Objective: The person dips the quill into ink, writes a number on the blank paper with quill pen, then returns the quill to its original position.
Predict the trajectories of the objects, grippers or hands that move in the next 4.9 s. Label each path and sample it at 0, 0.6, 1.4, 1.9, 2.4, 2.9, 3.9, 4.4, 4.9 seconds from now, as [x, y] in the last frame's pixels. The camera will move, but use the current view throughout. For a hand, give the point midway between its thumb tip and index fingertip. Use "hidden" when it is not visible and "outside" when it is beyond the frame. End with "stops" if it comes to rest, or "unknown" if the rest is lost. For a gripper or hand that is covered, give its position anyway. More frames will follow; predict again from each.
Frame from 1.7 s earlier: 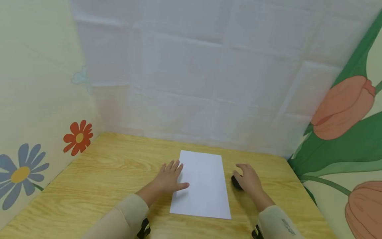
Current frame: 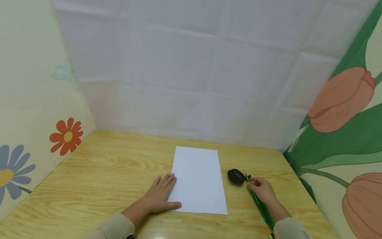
green feather quill pen: [258, 202] [259, 202] [256, 198] [251, 195] [240, 190] [236, 174] [249, 160] [247, 159] [243, 160]
right hand: [243, 182] [243, 183] [242, 177] [239, 174] [238, 171] [237, 171] [233, 170] [232, 171] [230, 174]

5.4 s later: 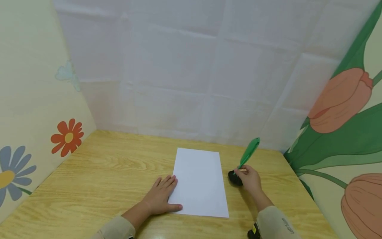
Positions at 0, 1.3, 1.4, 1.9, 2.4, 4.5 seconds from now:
green feather quill pen: [247, 156] [215, 146] [215, 145] [214, 144] [214, 145] [211, 147]
right hand: [230, 170] [202, 158] [201, 158] [200, 156] [200, 157] [198, 159]

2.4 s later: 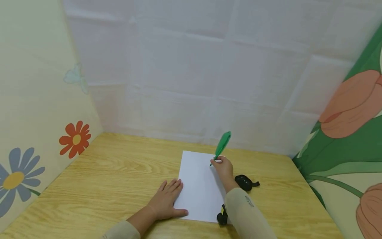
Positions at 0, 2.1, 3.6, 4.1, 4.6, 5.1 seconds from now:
green feather quill pen: [220, 149] [217, 150] [213, 151] [213, 150] stops
right hand: [206, 161] [204, 162] [200, 163] stops

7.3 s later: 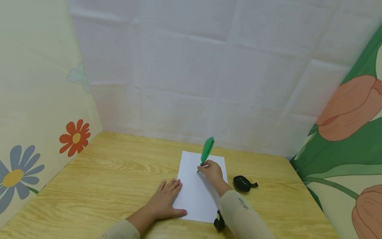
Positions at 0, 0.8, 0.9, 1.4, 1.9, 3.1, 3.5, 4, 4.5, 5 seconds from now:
green feather quill pen: [205, 154] [204, 155] [204, 155] [203, 156] [203, 157] [203, 160] [202, 160] [202, 161] stops
right hand: [193, 168] [192, 169] [192, 169] [191, 170] [190, 172] [190, 174] [189, 175] [190, 176] stops

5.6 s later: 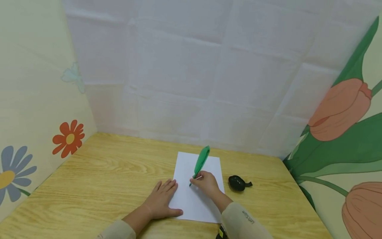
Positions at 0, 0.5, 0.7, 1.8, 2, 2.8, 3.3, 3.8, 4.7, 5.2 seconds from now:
green feather quill pen: [200, 165] [200, 167] [201, 167] [203, 170] [205, 170] [209, 172] [211, 172] [213, 171] [216, 171] [217, 169]
right hand: [186, 180] [186, 182] [187, 182] [189, 185] [190, 186] [193, 188] [196, 188] [197, 187] [200, 186] [202, 185]

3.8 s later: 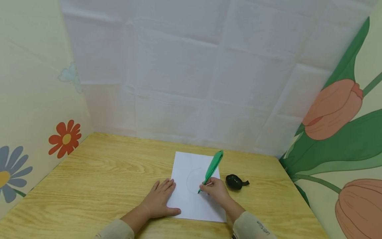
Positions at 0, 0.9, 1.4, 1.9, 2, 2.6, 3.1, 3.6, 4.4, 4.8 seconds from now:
green feather quill pen: [211, 171] [213, 170] [215, 168] [215, 167] [215, 166] [214, 164] [214, 163] [213, 162] [211, 159] [210, 159]
right hand: [195, 187] [198, 186] [200, 184] [200, 182] [201, 182] [200, 180] [200, 178] [199, 177] [198, 175] [197, 174]

